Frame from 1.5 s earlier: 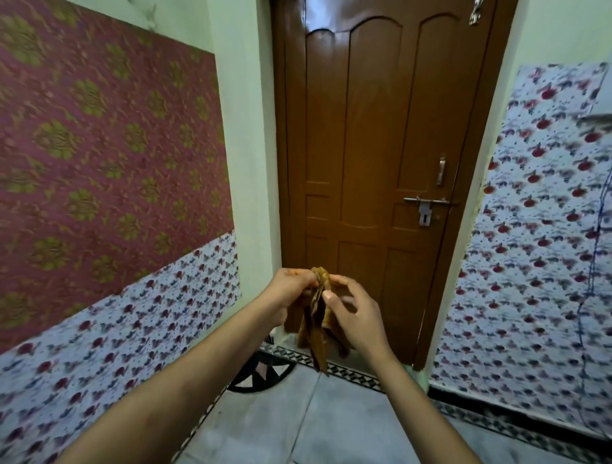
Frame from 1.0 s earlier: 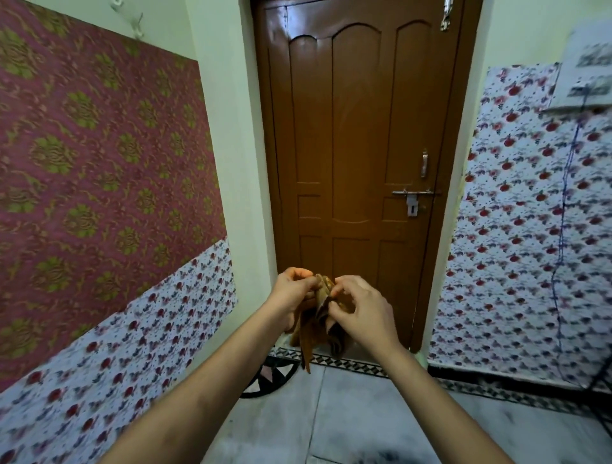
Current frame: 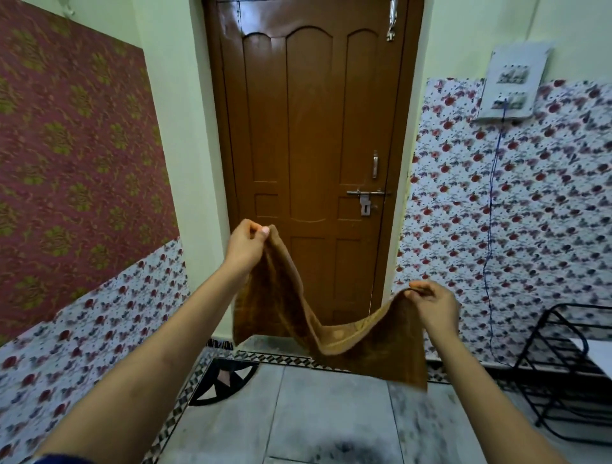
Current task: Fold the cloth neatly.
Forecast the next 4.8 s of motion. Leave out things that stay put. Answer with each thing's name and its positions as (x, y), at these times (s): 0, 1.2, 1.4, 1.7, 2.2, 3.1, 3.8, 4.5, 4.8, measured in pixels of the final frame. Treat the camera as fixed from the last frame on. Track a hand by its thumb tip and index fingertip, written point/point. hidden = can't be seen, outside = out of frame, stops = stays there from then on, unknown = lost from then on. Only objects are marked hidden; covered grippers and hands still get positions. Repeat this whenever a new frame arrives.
mustard patterned cloth: (323, 346) (289, 402) (273, 405) (284, 376) (265, 355) (276, 343) (296, 369) (291, 343) (302, 345)
left hand: (266, 225)/(265, 231) (283, 314)/(286, 308) (284, 313)/(286, 305) (282, 308)/(282, 297) (259, 255)/(268, 255) (214, 268)/(219, 266) (289, 292)/(290, 285) (275, 270)/(282, 269) (261, 283)/(277, 275)
right hand: (408, 292)/(410, 284) (294, 322)/(292, 321) (294, 314)/(291, 320) (299, 297)/(284, 312) (289, 320)/(289, 313) (327, 270)/(329, 268) (299, 291)/(300, 287) (303, 297)/(303, 287) (305, 286)/(305, 278)

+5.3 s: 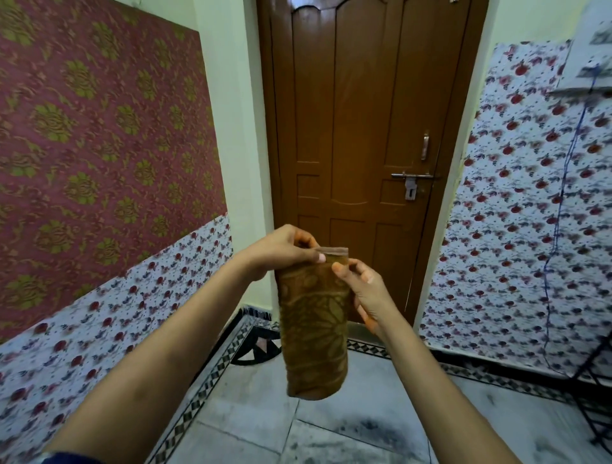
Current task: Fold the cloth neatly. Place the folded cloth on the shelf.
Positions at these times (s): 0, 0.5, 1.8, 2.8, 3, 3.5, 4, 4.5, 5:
mustard patterned cloth: (314, 323) (305, 281) (317, 323) (304, 356) (313, 388) (413, 421) outside outside outside
left hand: (328, 253)/(324, 259) (293, 202)/(293, 208) (297, 296)/(290, 300) (287, 331)/(284, 330) (297, 360)/(294, 359) (392, 382)/(388, 379) (593, 408)/(582, 401) outside outside
right hand: (331, 265)/(331, 261) (344, 341)/(344, 342) (333, 305)/(316, 306) (319, 340)/(318, 340) (329, 374)/(329, 373) (432, 411)/(428, 408) outside outside outside

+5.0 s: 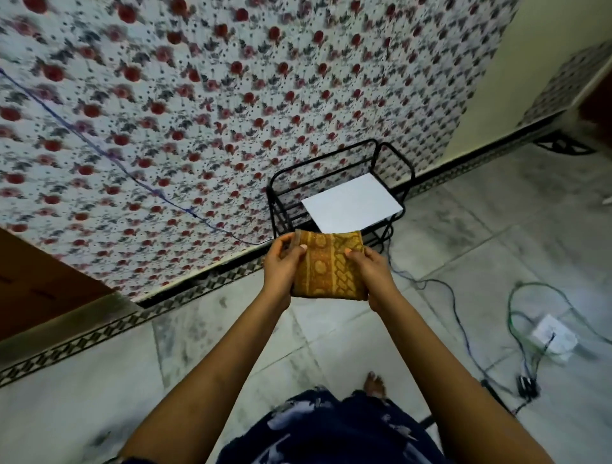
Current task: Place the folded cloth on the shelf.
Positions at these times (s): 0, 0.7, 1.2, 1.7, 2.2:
mustard patterned cloth: (328, 265) (379, 167) (359, 176) (342, 191) (342, 194)
left hand: (303, 243)/(300, 233) (360, 155)/(357, 154) (344, 169)/(343, 168) (331, 190)/(327, 187) (332, 197)/(324, 195)
right hand: (348, 248)/(345, 248) (391, 156)/(388, 158) (367, 171)/(364, 172) (349, 187)/(347, 187) (350, 190)/(350, 187)

